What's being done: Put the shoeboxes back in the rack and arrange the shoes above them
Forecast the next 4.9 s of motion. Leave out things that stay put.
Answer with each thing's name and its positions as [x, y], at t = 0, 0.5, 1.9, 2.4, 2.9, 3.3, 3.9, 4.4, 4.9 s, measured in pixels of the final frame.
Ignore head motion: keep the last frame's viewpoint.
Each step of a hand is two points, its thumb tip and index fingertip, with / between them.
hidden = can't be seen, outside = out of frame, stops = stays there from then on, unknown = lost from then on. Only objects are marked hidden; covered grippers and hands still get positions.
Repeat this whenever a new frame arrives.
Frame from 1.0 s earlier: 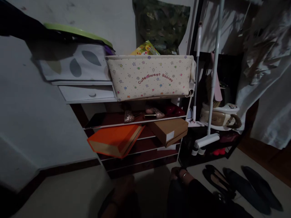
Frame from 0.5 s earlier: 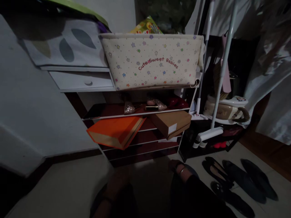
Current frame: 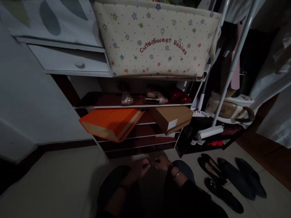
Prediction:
left hand: [150, 164]/[147, 167] [128, 131]/[132, 151] [121, 146]/[124, 168] [143, 151]/[136, 161] [140, 149]/[134, 158] [140, 147]/[137, 156] [142, 150]/[136, 159] stops

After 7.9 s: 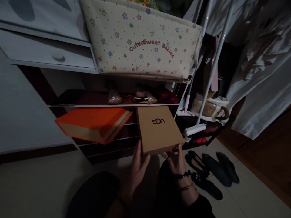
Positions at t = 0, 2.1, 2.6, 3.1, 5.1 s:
brown cardboard shoebox: [158, 129] [157, 118] stops
orange shoebox: [95, 124] [95, 124] [98, 126] [100, 130] [103, 144]
right hand: [179, 144]/[176, 143] [162, 139]/[161, 137] [115, 128]/[125, 124] [120, 139]/[120, 133] [126, 144]/[125, 137]

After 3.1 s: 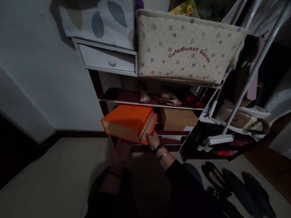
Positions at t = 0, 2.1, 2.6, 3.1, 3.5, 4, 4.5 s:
orange shoebox: [130, 123] [133, 136] [135, 128] [132, 126] [134, 125] [136, 125] [137, 124]
left hand: [110, 140]/[122, 134] [105, 154]/[113, 144] [112, 134]/[117, 133] [113, 133]/[111, 129] [119, 132]/[114, 124] [123, 131]/[115, 123] [125, 129]/[117, 122]
right hand: [144, 134]/[145, 129] [153, 139]/[151, 133] [153, 126]/[150, 125] [152, 130]/[151, 124] [151, 133]/[150, 126] [157, 128]/[154, 127] [157, 127]/[154, 126]

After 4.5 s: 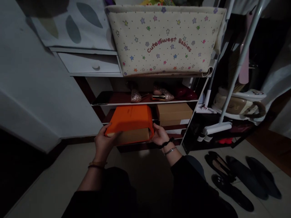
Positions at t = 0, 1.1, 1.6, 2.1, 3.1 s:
orange shoebox: [130, 124] [130, 123] [131, 120] [135, 117] [136, 115]
left hand: [119, 130]/[111, 124] [120, 129]/[112, 123] [120, 123]/[114, 119] [127, 116]/[124, 113] [128, 115]/[126, 114]

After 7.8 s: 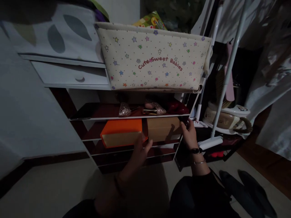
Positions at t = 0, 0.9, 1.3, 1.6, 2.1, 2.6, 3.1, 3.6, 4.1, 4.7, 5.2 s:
glittery high-heeled shoe: [125, 110] [123, 110] [120, 107] [118, 104] [123, 102] [122, 102] [122, 102] [119, 103] stops
glittery high-heeled shoe: [156, 108] [155, 108] [152, 106] [147, 103] [134, 101] [138, 102] [138, 103] [133, 102] stops
left hand: [150, 137]/[144, 131] [123, 114]/[119, 115] [119, 110]/[116, 109] [117, 106]/[112, 102] [132, 108]/[116, 95] unknown
right hand: [182, 121]/[185, 117] [158, 112]/[162, 113] [154, 108]/[158, 107] [149, 102]/[152, 98] [135, 108]/[140, 97] [137, 114]/[143, 100] [138, 115]/[143, 99] [133, 115]/[138, 101] [136, 115]/[141, 100] [152, 106]/[153, 99] [178, 108]/[184, 106]

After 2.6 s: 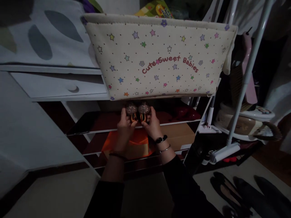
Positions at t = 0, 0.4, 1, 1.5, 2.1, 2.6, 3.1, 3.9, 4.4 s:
glittery high-heeled shoe: [144, 110] [144, 111] [137, 111] stops
dark red shoe: [181, 112] [181, 112] [181, 112] [181, 112] [181, 112] [181, 112] [177, 111] [160, 109] [163, 108]
dark red shoe: [193, 114] [193, 114] [193, 114] [193, 114] [193, 114] [190, 112] [189, 110] [178, 109] [176, 108]
right hand: [142, 123]/[149, 106] [144, 124]/[149, 106] [138, 125]/[143, 108] [142, 125]/[146, 107] [160, 114]/[161, 106] [189, 114]/[195, 111] [185, 114]/[190, 105] [174, 115]/[180, 104] [175, 116]/[179, 103]

